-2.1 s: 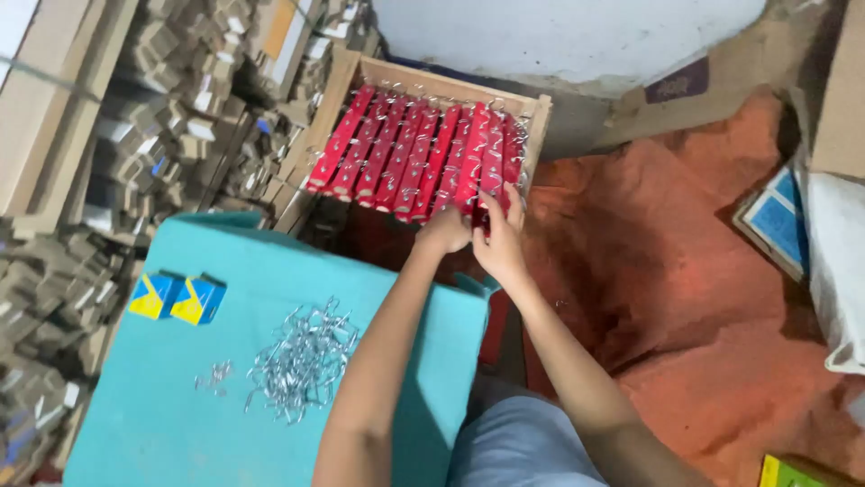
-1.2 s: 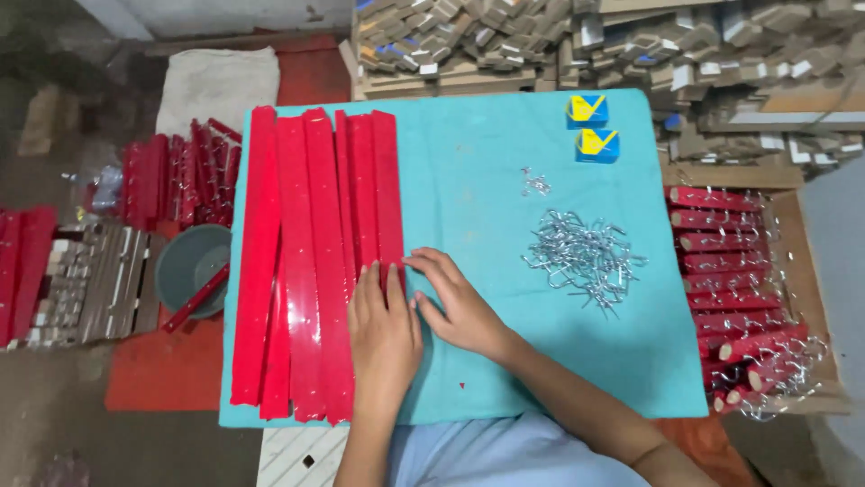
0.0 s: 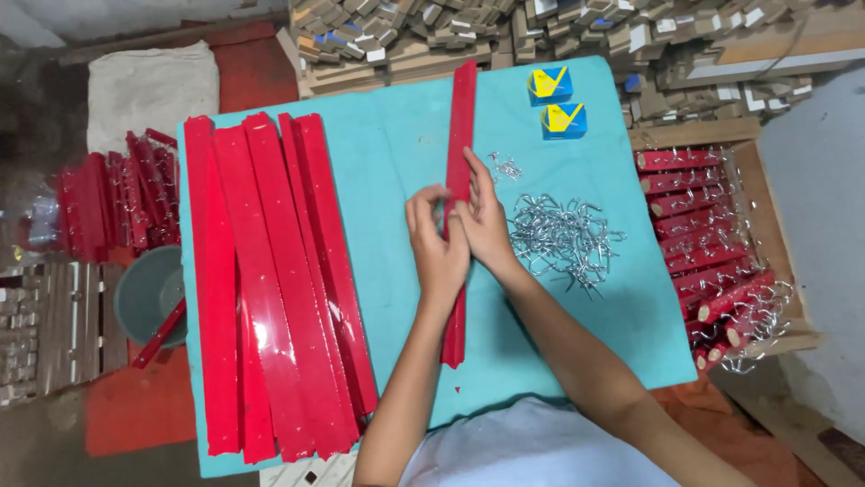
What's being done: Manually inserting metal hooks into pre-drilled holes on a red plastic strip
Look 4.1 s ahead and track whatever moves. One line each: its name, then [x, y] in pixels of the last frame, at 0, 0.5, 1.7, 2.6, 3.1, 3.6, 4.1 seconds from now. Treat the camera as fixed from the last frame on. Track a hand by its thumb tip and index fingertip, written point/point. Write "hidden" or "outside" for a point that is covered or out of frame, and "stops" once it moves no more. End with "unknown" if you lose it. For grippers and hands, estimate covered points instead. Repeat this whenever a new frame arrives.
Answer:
long red drilled strip: [457, 214] [454, 216] [462, 240] stops
small metal screw eye: hidden hidden [482, 167] [442, 203] [449, 186] [470, 177] [444, 186]
left hand: [455, 215]/[451, 194] [467, 228]/[443, 170] [473, 241]/[450, 188] [442, 209]/[445, 209] [431, 209]/[444, 212] [429, 209]/[441, 214] [438, 185]/[446, 206]
right hand: [460, 205]/[470, 148] [485, 179]/[486, 144] [481, 167]/[488, 161] [441, 203]/[449, 196] [452, 188]/[449, 185] [470, 174]/[455, 184] [449, 190]/[448, 183]

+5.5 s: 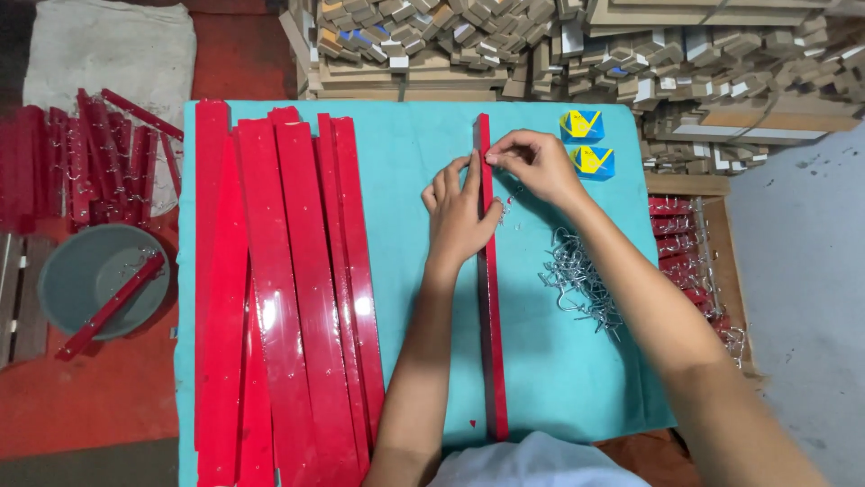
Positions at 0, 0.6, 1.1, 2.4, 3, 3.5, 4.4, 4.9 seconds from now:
right hand: [494, 163]/[492, 154] [496, 160]/[496, 151] [489, 160]/[495, 163] [489, 162]/[492, 159] [509, 156]/[488, 158] [489, 159]/[492, 159] [494, 159]/[504, 167] [504, 156]/[495, 146]

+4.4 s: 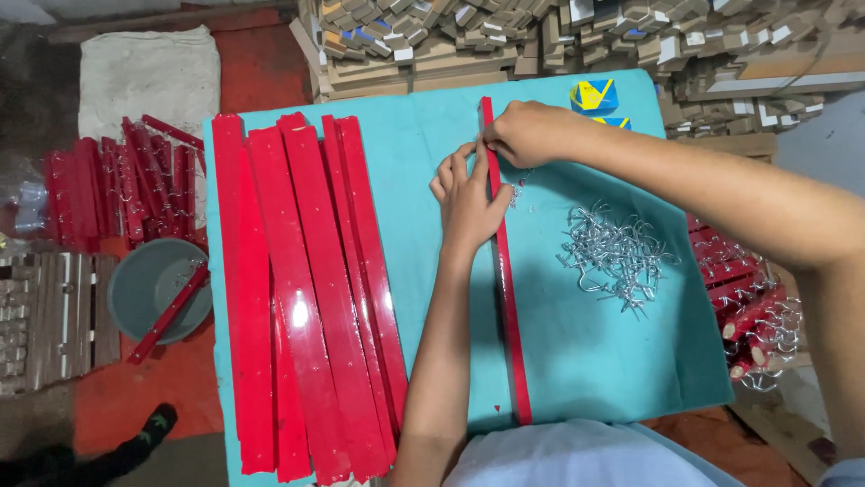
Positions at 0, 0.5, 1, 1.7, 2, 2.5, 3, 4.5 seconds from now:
right hand: [495, 144]/[506, 151] [504, 139]/[495, 131] [501, 144]/[512, 163] [497, 147]/[507, 150] [489, 146]/[504, 162] [507, 133]/[519, 139] [507, 146]/[512, 137] [492, 146]/[500, 150]

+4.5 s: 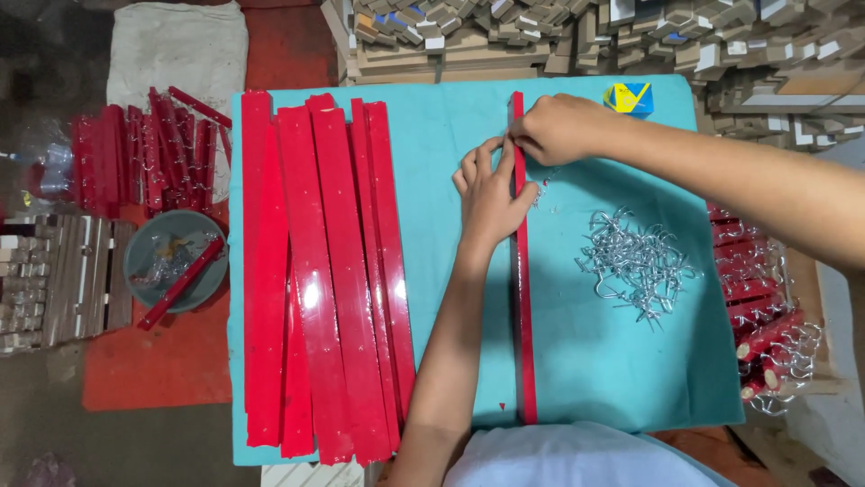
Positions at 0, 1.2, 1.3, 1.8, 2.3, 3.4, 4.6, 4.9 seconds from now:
long red drilled strip: [522, 257] [519, 262] [519, 263] [519, 264] [519, 260] [501, 204] [526, 204] [523, 205]
small metal screw eye: hidden hidden hidden hidden hidden hidden [533, 326] [529, 299]
left hand: [532, 186]/[512, 142] [530, 189]/[510, 139] [530, 190]/[512, 146] [530, 189]/[513, 150] [531, 186]/[511, 135] [518, 142]/[489, 105] [544, 350]/[522, 301] [538, 353]/[519, 302]
right hand: [523, 141]/[530, 146] [522, 149]/[531, 142] [533, 146]/[523, 135] [516, 147]/[535, 148] [516, 132]/[527, 157] [562, 170]/[563, 162] [539, 330]/[537, 319] [532, 303]/[534, 294]

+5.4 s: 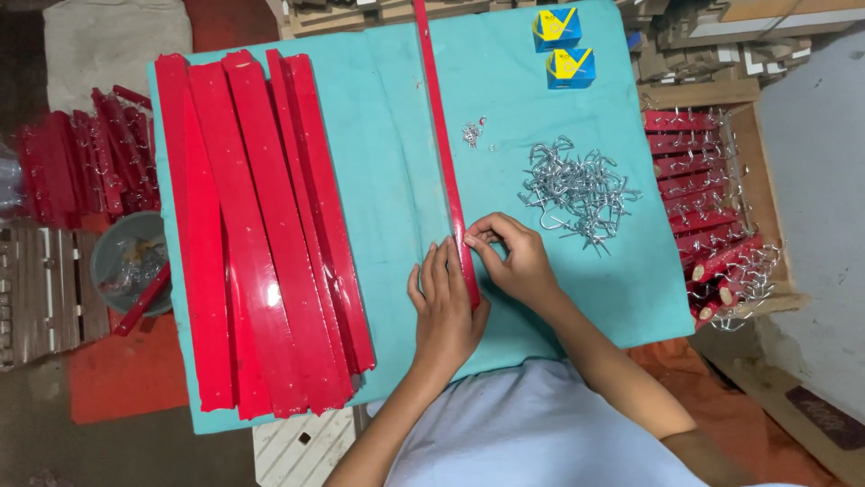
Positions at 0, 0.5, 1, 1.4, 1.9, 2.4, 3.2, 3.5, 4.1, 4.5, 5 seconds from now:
right hand: [467, 240]/[469, 236] [464, 244]/[469, 248] [462, 253]/[465, 246] [466, 248]/[464, 247] [457, 249]/[467, 250] [450, 244]/[461, 253] [468, 252]/[464, 250] [462, 253]/[472, 255] [467, 260]/[474, 252] [472, 251]/[476, 243] [477, 250]/[478, 260]

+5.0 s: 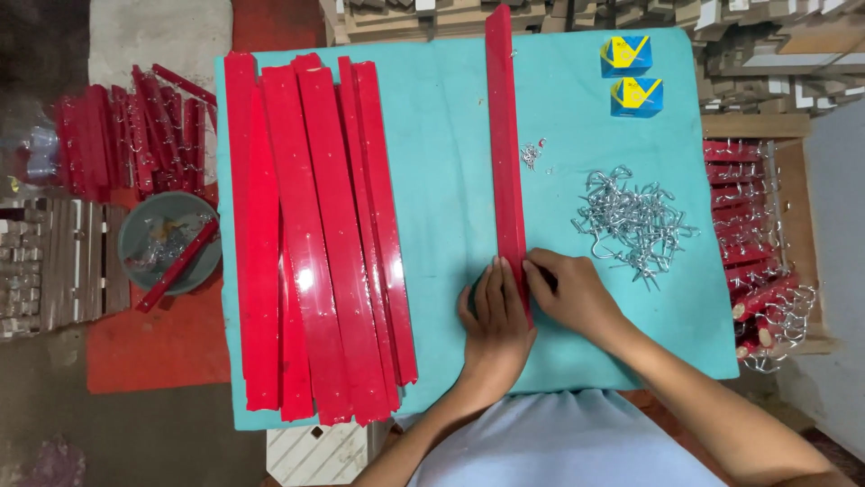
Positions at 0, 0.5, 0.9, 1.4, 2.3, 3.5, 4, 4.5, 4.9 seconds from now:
right hand: [526, 269]/[526, 279] [538, 261]/[539, 266] [545, 282]/[529, 284] [535, 291]/[538, 284] [535, 277]/[540, 300] [548, 277]/[550, 275] [534, 270]/[539, 294] [538, 288]/[537, 287] [534, 291]/[538, 289]

